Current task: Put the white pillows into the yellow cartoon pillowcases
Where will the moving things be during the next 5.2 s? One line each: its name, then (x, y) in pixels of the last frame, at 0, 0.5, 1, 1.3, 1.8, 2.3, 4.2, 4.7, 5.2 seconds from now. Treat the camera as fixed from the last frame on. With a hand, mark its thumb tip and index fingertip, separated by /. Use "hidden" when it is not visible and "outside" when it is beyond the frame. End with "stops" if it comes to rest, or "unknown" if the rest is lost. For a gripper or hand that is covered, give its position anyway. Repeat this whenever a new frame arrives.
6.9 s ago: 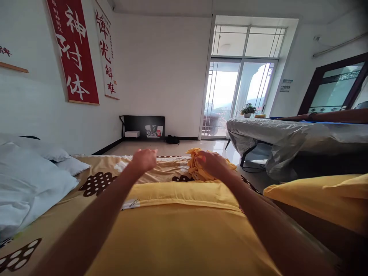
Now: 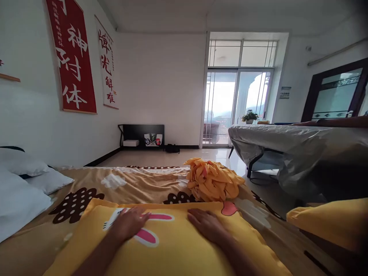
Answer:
pillow in yellow rabbit pillowcase: (170, 242) (166, 245) (162, 249) (168, 248) (174, 249) (173, 262) hidden hidden hidden

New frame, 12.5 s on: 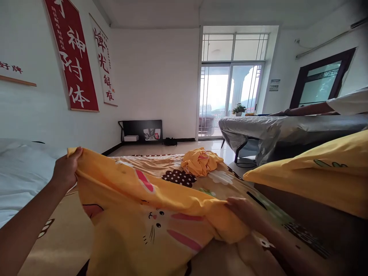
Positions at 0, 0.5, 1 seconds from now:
yellow cartoon pillowcase: (152, 219) (165, 169) (149, 196)
right hand: (226, 202)/(227, 209) (327, 80)/(340, 101) (246, 140)/(250, 146)

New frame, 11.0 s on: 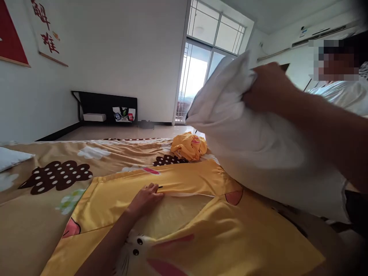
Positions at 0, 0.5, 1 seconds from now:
yellow cartoon pillowcase: (170, 219) (125, 239) (131, 245)
white pillow: (265, 146) (247, 173) (235, 191)
left hand: (159, 199)/(161, 201) (143, 187)/(147, 184) (134, 189)/(137, 187)

